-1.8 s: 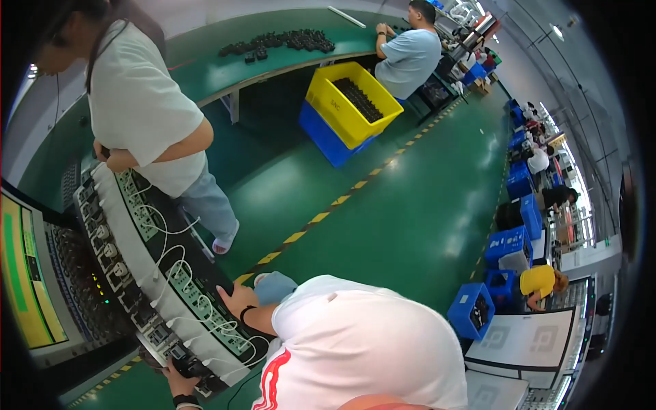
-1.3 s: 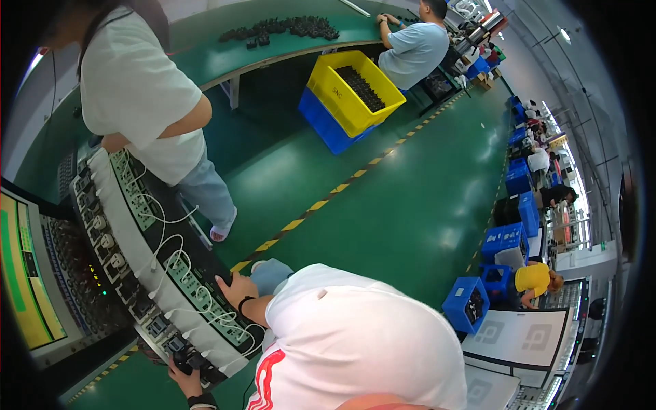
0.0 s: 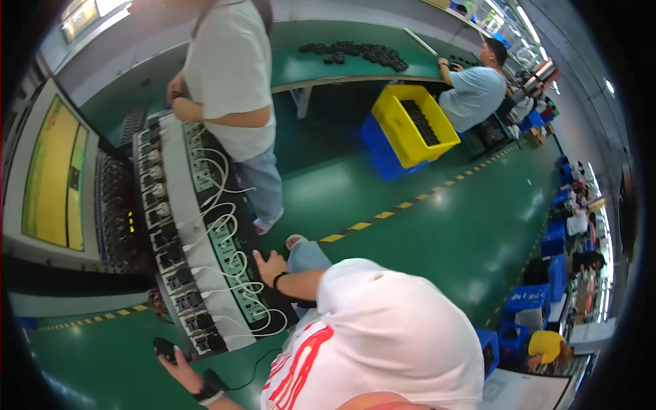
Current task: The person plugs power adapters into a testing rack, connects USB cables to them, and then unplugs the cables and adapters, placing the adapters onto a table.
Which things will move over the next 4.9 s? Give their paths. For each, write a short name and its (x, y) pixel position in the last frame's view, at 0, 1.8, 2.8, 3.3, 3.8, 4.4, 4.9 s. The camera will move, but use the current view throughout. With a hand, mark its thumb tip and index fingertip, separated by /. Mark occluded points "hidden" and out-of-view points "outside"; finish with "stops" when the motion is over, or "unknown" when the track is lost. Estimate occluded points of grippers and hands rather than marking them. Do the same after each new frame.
black power adapter: (164, 348) (234, 259) (218, 266) (159, 183) (164, 180) (158, 184) (165, 188)
black power adapter: (171, 355) (239, 258) (226, 268) (217, 262) (217, 261) (222, 264) (222, 267)
left hand: (176, 350)/(162, 347) (227, 265)/(225, 263) (219, 272)/(208, 265) (211, 270)/(209, 260) (212, 270)/(212, 259) (217, 271)/(217, 262) (217, 275)/(216, 265)
right hand: (256, 253)/(272, 257) (166, 224)/(159, 212) (225, 262)/(219, 274) (160, 188)/(163, 182) (158, 176)/(162, 182) (154, 181)/(161, 186) (162, 189)/(170, 187)

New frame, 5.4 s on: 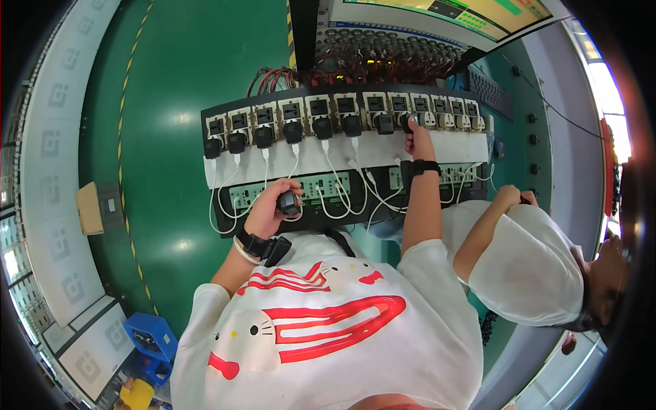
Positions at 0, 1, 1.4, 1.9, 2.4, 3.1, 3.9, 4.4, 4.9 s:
black power adapter: (289, 203) (319, 217) (450, 128) (432, 121) stops
white USB cable: (377, 195) (377, 195) (377, 195) (377, 195) (377, 195) (377, 195) (406, 182) stops
white USB cable: (380, 203) (380, 203) (380, 203) (380, 203) (380, 203) (418, 234) hidden hidden hidden
left hand: (284, 185)/(296, 184) (317, 200)/(316, 181) (292, 199)/(299, 191) (289, 205)/(297, 202) (324, 200)/(330, 200) (344, 180)/(350, 181) (381, 123)/(380, 112) (381, 125)/(381, 114) (383, 128)/(381, 116)
right hand: (409, 117)/(410, 128) (321, 228)/(319, 196) (450, 128)/(457, 122) (427, 129)/(441, 119) (388, 233)/(394, 232) (403, 257)/(400, 238) (377, 142)/(371, 148) (381, 146)/(374, 152) (380, 148)/(373, 153)

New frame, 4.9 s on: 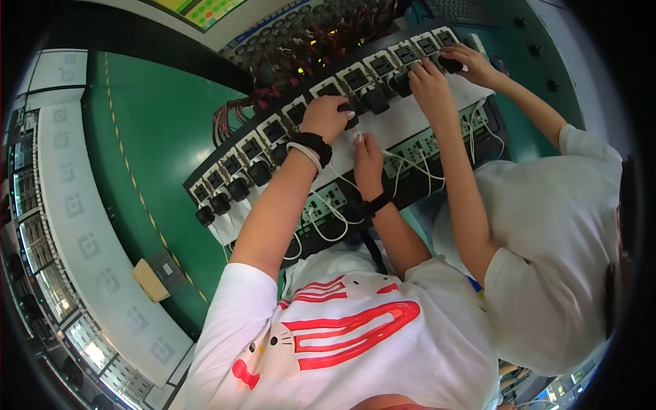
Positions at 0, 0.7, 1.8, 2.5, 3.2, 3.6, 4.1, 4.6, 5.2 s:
white USB cable: (405, 161) (403, 158) (371, 200) stops
white USB cable: hidden hidden (425, 166) (413, 201) (417, 215) (421, 163) (418, 173) (422, 165) (404, 197)
white USB cable: (441, 171) (441, 171) (441, 171) (441, 171) (441, 171) (441, 171) (441, 171) (441, 171) (434, 223)
left hand: (350, 115)/(343, 101) (350, 114)/(345, 99) (356, 111)/(351, 86) (353, 111)/(350, 97) (354, 108)/(347, 85) (371, 91)/(363, 79) (372, 95)/(365, 80) (372, 95)/(367, 79) (372, 91)/(366, 75)
right hand: (358, 137)/(354, 146) (354, 131)/(354, 140) (423, 186)/(432, 180) (410, 222)/(414, 195) (381, 251)/(388, 241) (390, 118)/(385, 128) (384, 116)/(377, 127) (393, 119)/(392, 123) (424, 260)/(416, 252)

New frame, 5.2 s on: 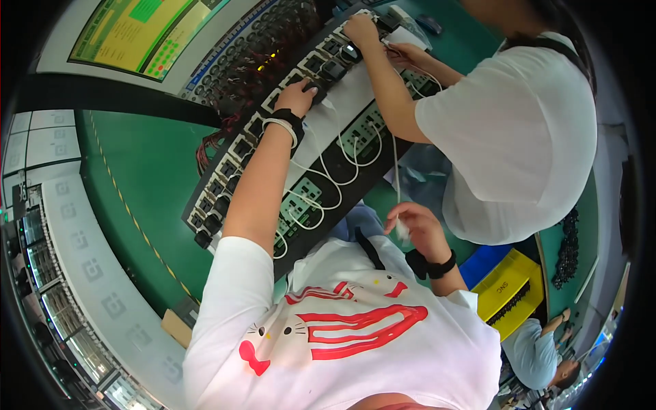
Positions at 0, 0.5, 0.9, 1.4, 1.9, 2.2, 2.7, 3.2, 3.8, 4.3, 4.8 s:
black power adapter: hidden hidden hidden hidden (267, 144) (267, 144) (267, 144) (265, 146) (305, 242) hidden hidden
white USB cable: (397, 179) (350, 132) (350, 163) (352, 162) (354, 165) (356, 163) (382, 146) stops
white USB cable: hidden hidden hidden hidden hidden hidden (333, 194) (333, 194) (311, 206) (342, 218) (323, 227)
left hand: (314, 90)/(307, 79) (336, 71)/(327, 59) (337, 74)/(331, 61) (339, 74)/(333, 63) (339, 74)/(334, 64) (341, 69)/(335, 56) (258, 160)/(250, 142) (254, 225)/(235, 205) (303, 237)/(302, 229) (223, 210)/(212, 198) (311, 148)/(310, 130)
right hand: (403, 221)/(391, 214) (341, 108)/(337, 117) (356, 88)/(354, 97) (359, 86)/(357, 97) (351, 85)/(352, 96) (352, 78)/(353, 89) (324, 128)/(322, 122) (273, 160)/(262, 131) (309, 238)/(314, 233) (358, 206)/(362, 209) (320, 197)/(317, 190)

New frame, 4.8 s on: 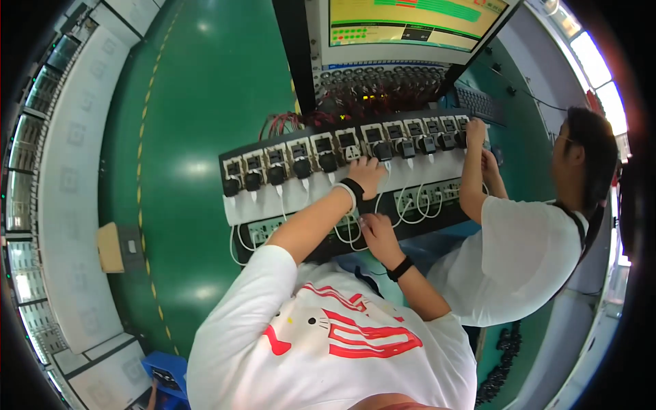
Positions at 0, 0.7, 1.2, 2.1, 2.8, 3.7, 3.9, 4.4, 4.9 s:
black power adapter: (277, 175) (277, 175) (277, 175) (277, 175) (277, 175) (277, 175) (277, 175) (276, 173) (278, 197)
black power adapter: (302, 168) (302, 168) (302, 168) (302, 168) (294, 170) hidden hidden (295, 186) (295, 186)
black power adapter: (328, 162) (320, 207) (328, 236) (357, 184) (346, 182) stops
white USB cable: (359, 246) (377, 227) stops
white USB cable: (354, 225) (343, 241) (357, 221) (333, 245) (341, 237) (354, 227) stops
white USB cable: (312, 205) (312, 205) (312, 205) (312, 205) (312, 205) (333, 232) (330, 236) (295, 244) (310, 243)
white USB cable: (283, 207) (283, 207) (283, 207) (283, 207) (283, 207) (283, 207) (283, 207) (284, 231) (286, 254)
left hand: (372, 184)/(380, 171) (318, 223)/(326, 183) (329, 244)/(329, 231) (353, 195)/(358, 173) (288, 194)/(293, 154) (252, 239)/(252, 224) (266, 185)/(273, 163) (292, 188)/(290, 164) (264, 215)/(264, 185)
right hand: (364, 223)/(364, 217) (326, 217)/(321, 189) (330, 239)/(327, 238) (340, 219)/(342, 223) (296, 183)/(301, 162) (345, 258)/(345, 260) (349, 234)/(347, 238) (293, 210)/(301, 204) (278, 212)/(281, 177)

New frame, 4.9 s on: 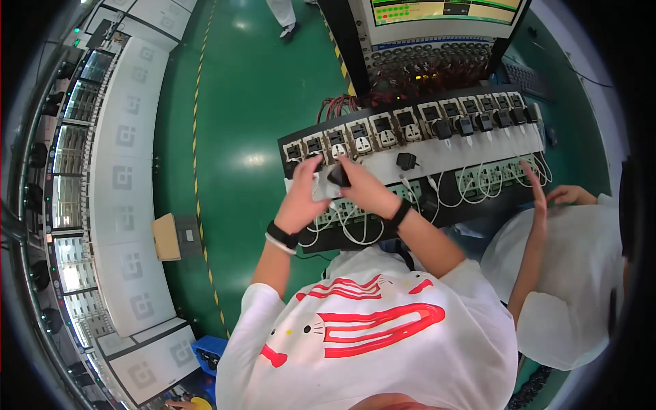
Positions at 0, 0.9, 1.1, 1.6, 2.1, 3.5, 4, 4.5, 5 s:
black power adapter: (292, 169) (292, 169) (292, 169) (292, 169) (294, 166) (219, 156) (306, 153) (373, 156) (373, 156)
black power adapter: (313, 162) (313, 162) (313, 162) (313, 162) (313, 162) (313, 162) (313, 162) (298, 146) (355, 195)
black power adapter: (338, 176) (341, 246) (280, 156) (384, 158) (396, 151) stops
white USB cable: (371, 223) (403, 221) hidden hidden hidden hidden hidden hidden hidden
white USB cable: (348, 231) (381, 218) (373, 240) (376, 239) (380, 241) (355, 238) (360, 242) (355, 241) hidden
white USB cable: (305, 210) (305, 210) (305, 210) (305, 210) (305, 210) (305, 210) (305, 210) (304, 221) (358, 238)
left hand: (325, 194)/(324, 164) (331, 249)/(334, 237) (268, 158)/(268, 148) (378, 166)/(384, 151) (301, 170)/(291, 162) (229, 157)/(217, 146) (389, 155)/(381, 132) (308, 150)/(296, 159) (369, 203)/(354, 173)
right hand: (339, 192)/(340, 156) (341, 248)/(348, 250) (382, 215)/(381, 221) (383, 208)/(381, 215) (390, 201)/(385, 210) (367, 211)/(362, 219) (379, 208)/(375, 197) (371, 197)/(368, 192) (363, 204)/(358, 211)

